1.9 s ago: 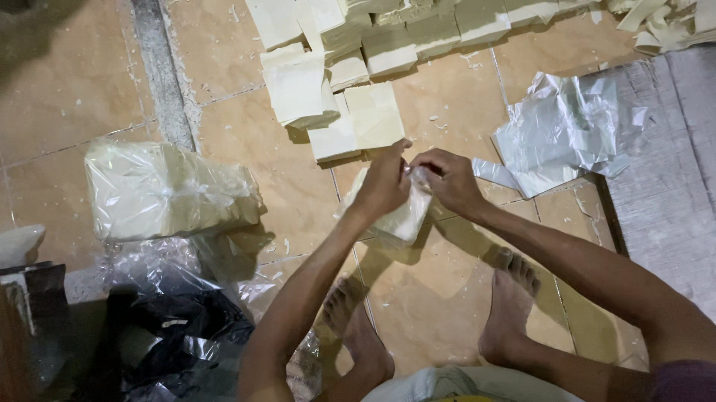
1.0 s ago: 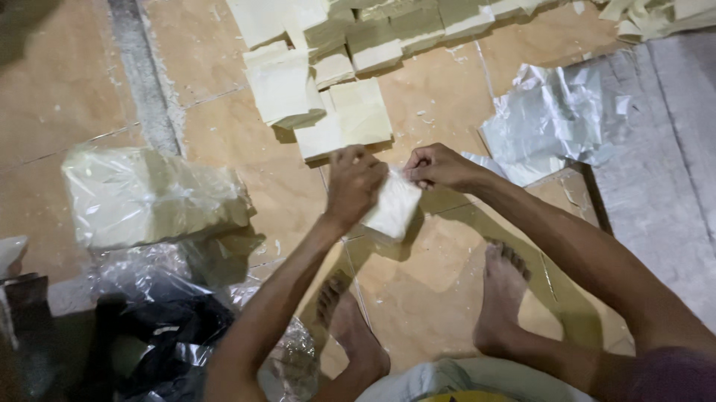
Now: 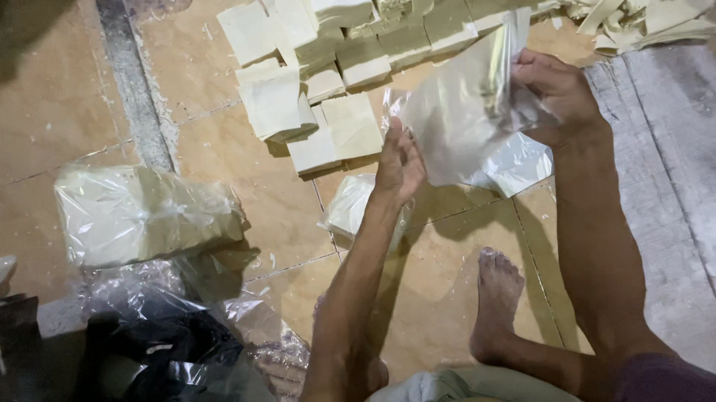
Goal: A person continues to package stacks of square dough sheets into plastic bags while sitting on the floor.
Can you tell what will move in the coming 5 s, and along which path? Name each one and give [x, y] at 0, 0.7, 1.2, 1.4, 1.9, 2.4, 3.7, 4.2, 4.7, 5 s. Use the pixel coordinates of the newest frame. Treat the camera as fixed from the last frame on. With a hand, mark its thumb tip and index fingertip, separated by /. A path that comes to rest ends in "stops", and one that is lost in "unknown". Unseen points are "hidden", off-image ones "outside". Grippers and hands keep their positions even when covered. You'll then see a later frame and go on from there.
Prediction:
clear plastic bag: [464, 112] [391, 140] [381, 141] [383, 140] [379, 134] [364, 133] [389, 31] [449, 100] [451, 107] [389, 169]
stack of square dough sheets: [352, 125] [352, 125] [352, 125] [352, 125] [352, 125] [352, 125] [438, 75] [447, 95] [439, 97] [375, 157]
left hand: [405, 131]/[419, 138] [410, 135]/[397, 126] [358, 127]/[360, 137] [383, 137]/[379, 131] [350, 132]/[339, 144] [324, 127]/[336, 139] [377, 121]/[383, 38] [447, 171]/[463, 134] [478, 178]/[493, 157] [431, 83]/[434, 92]
right hand: [512, 78]/[505, 78] [448, 112]/[457, 108] [512, 116]/[526, 111] [491, 91]/[503, 81] [446, 114]/[449, 110] [403, 130]/[389, 125] [413, 128]/[477, 65] [479, 129]/[428, 119] [425, 82]/[490, 87] [416, 151]/[425, 128]

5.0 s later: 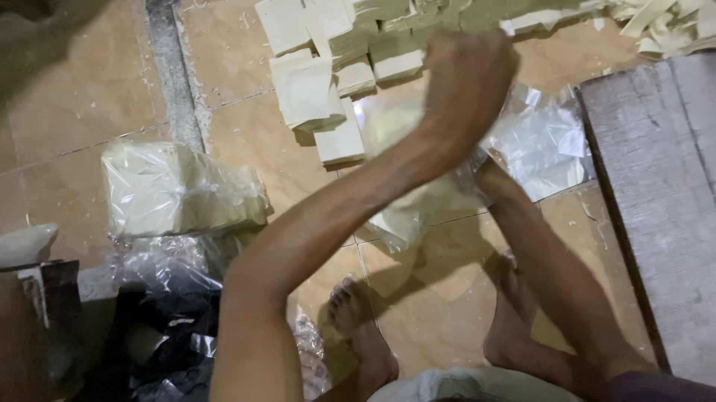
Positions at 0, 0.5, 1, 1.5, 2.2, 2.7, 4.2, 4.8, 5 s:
clear plastic bag: [420, 162] [392, 197] [415, 188] [401, 202] [407, 204] [409, 211] [409, 213] [407, 207] [407, 207]
stack of square dough sheets: [403, 151] [395, 208] [406, 212] [402, 213] [407, 212] [409, 216] [409, 218] [407, 210] [407, 210]
clear plastic bag: [470, 104] [470, 104] [470, 104] [470, 104] [470, 104] [470, 104] [470, 104] [479, 108] [452, 115]
left hand: [470, 77]/[472, 86] [394, 131]/[392, 129] [416, 140]/[411, 100] [409, 147]/[413, 107] [412, 158]/[409, 148] [417, 168]/[410, 168] [414, 177]/[417, 165] [403, 140]/[388, 128] [410, 129]/[390, 119]
right hand: [445, 147]/[455, 124] [416, 205]/[399, 174] [478, 157]/[492, 168] [429, 161]/[428, 139] [422, 154]/[424, 156] [432, 169]/[422, 173] [426, 175]/[419, 180] [423, 139]/[449, 120] [419, 135]/[420, 134]

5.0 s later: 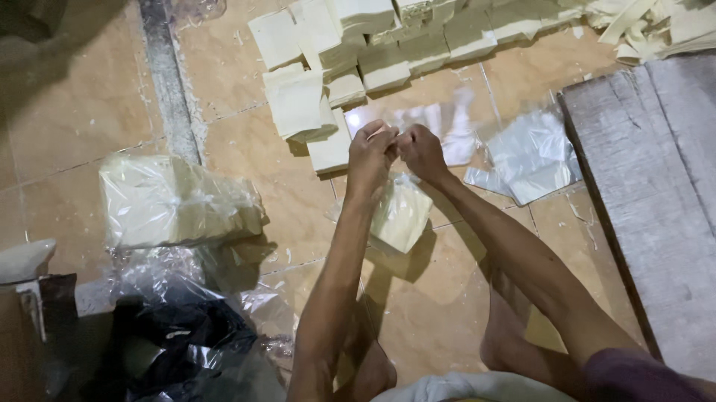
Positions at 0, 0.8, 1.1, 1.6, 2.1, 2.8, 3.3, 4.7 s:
clear plastic bag: [431, 125] [430, 110] [406, 141] [383, 132] [398, 127] [360, 126] [197, 96] [394, 37]
stack of square dough sheets: [299, 106] [299, 106] [299, 106] [299, 106] [299, 106] [299, 106] [290, 102] [447, 74]
left hand: [394, 139]/[376, 130] [423, 133]/[415, 126] [425, 142]/[410, 143] [377, 131]/[377, 132] [385, 141]/[378, 138] [326, 117]/[336, 118] [204, 161]/[188, 107] [387, 129]/[383, 43]
right hand: [407, 145]/[408, 144] [483, 94]/[488, 91] [433, 137]/[435, 130] [521, 127]/[534, 114] [437, 125]/[438, 121] [398, 129]/[392, 109] [285, 103]/[325, 93] [419, 141]/[495, 81]

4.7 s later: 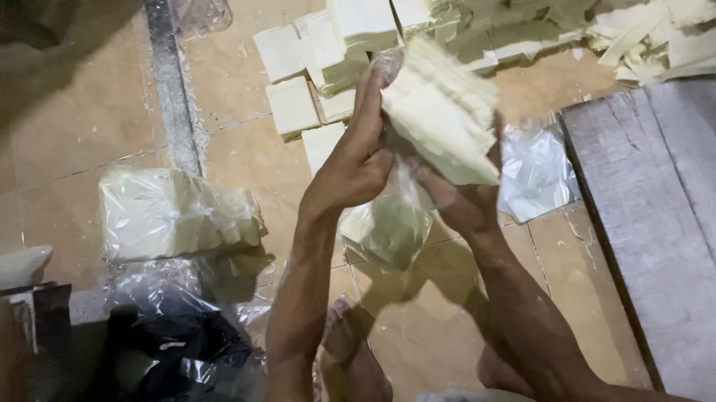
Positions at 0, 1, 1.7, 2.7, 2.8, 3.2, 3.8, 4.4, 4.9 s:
clear plastic bag: [392, 69] [466, 125] [408, 221] [396, 218] [392, 221] [389, 231] [392, 234] [387, 238] [384, 240]
stack of square dough sheets: [442, 112] [467, 113] [404, 240] [396, 239] [391, 241] [388, 244] [391, 247] [387, 246] [385, 250]
left hand: [384, 154]/[382, 71] [456, 246]/[458, 225] [421, 110]/[423, 133] [404, 160]/[401, 122] [397, 162]/[402, 125] [412, 187]/[427, 174] [405, 181]/[409, 175] [382, 192]/[375, 200] [396, 194]/[401, 194]
right hand: [416, 166]/[492, 111] [487, 116]/[478, 112] [406, 209]/[407, 199] [438, 168]/[425, 159] [425, 177]/[423, 154] [415, 191]/[415, 185] [414, 187]/[409, 187] [425, 211]/[423, 214] [413, 202]/[410, 185]

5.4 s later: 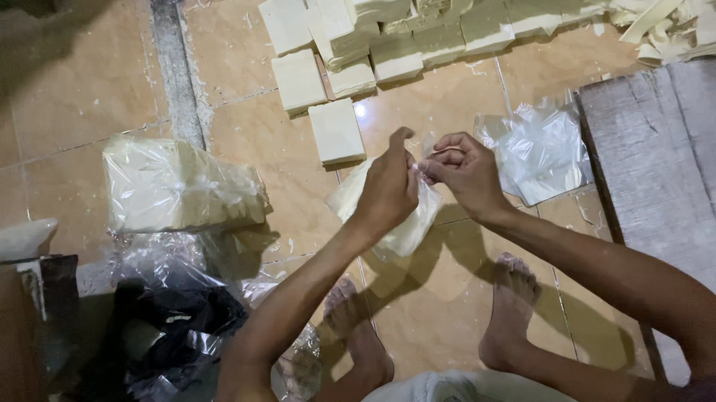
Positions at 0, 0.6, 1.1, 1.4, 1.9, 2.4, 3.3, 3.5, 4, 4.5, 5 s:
clear plastic bag: hidden hidden [534, 143] [534, 143] [537, 144] [482, 87] [403, 132] [401, 105] [407, 92] [395, 91] [450, 61]
pile of clear plastic bags: [538, 150] [538, 150] [538, 150] [538, 150] [544, 152] [529, 163] stops
left hand: [414, 179]/[413, 142] [416, 182]/[421, 173] [421, 182]/[419, 173] [419, 180]/[418, 178] [426, 184]/[405, 146] [390, 70]/[419, 120] [410, 87]/[396, 114] [390, 101]/[395, 88] [423, 106]/[405, 107] [347, 100]/[336, 103] [418, 75]/[427, 81]
right hand: [427, 170]/[432, 160] [427, 179]/[428, 182] [426, 179]/[422, 183] [426, 181]/[428, 181] [471, 150]/[495, 146] [515, 33]/[504, 22] [519, 82]/[528, 89] [540, 132]/[557, 116] [423, 105]/[426, 98] [464, 91]/[468, 91] [426, 112]/[418, 95]

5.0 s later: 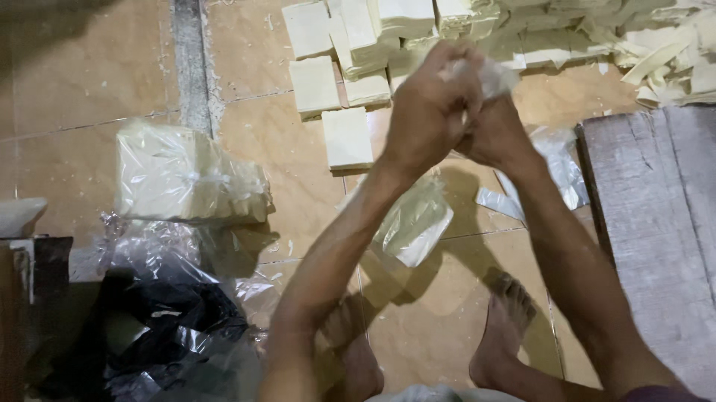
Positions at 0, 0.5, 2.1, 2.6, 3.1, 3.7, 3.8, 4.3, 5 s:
clear plastic bag: [481, 80] [309, 66] [487, 63] [512, 112] [514, 113] [424, 209] [428, 206] [439, 196] [430, 205]
stack of square dough sheets: [348, 138] [347, 141] [516, 129] [510, 105] [495, 106] [411, 225] [411, 228] [428, 225] [433, 218]
left hand: [450, 90]/[459, 96] [267, 103]/[290, 68] [496, 134]/[543, 74] [485, 177]/[485, 155] [550, 144]/[640, 155] [469, 125]/[466, 136] [471, 115]/[484, 118] [454, 134]/[434, 89] [462, 162]/[467, 144]
right hand: [449, 126]/[442, 109] [354, 127]/[382, 130] [513, 153]/[499, 125] [532, 113]/[537, 104] [510, 120]/[498, 110] [431, 214]/[421, 187] [431, 196]/[423, 193] [524, 142]/[516, 162] [460, 160]/[463, 153]

